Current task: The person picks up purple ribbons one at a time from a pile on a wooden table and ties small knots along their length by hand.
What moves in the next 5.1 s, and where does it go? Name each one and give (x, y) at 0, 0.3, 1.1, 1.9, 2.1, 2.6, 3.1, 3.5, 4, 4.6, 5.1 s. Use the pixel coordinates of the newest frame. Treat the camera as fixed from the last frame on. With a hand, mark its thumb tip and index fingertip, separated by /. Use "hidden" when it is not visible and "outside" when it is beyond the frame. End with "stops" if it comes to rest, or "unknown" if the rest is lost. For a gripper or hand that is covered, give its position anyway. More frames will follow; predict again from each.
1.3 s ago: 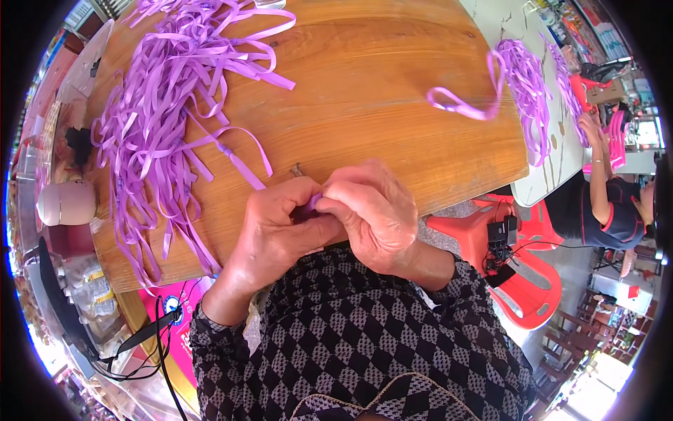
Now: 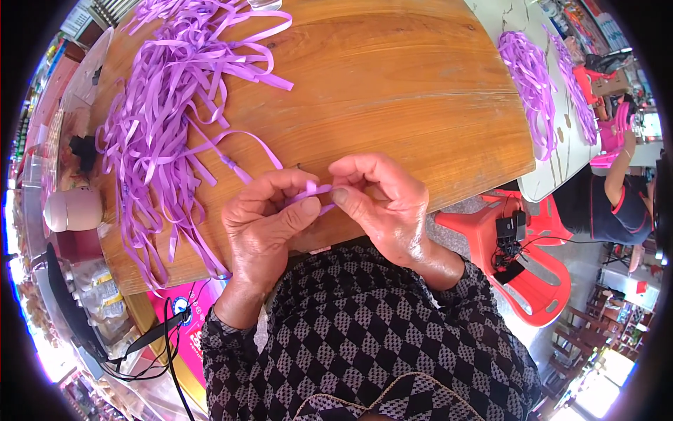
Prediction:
purple ribbon: (313, 192) (313, 197) (320, 203) (324, 206) (325, 206) (331, 210) (338, 209) (342, 205) (343, 204) (342, 208) (344, 211)
left hand: (319, 200)/(315, 183) (307, 195)/(296, 177) (314, 196)/(318, 199) (319, 211)/(317, 199) (316, 212)/(314, 203) (325, 215)/(322, 204) (340, 217)/(340, 208) (342, 216)/(339, 206) (340, 208)/(341, 204) (342, 211)/(339, 206) (337, 216)/(336, 212)
right hand: (336, 195)/(333, 171) (332, 200)/(332, 181) (331, 203)/(332, 194) (341, 201)/(342, 194) (343, 202)/(344, 195) (349, 204)/(351, 199) (350, 208)/(359, 199) (358, 200)/(362, 190) (352, 213)/(359, 197) (359, 207)/(356, 204) (370, 204)/(363, 199)

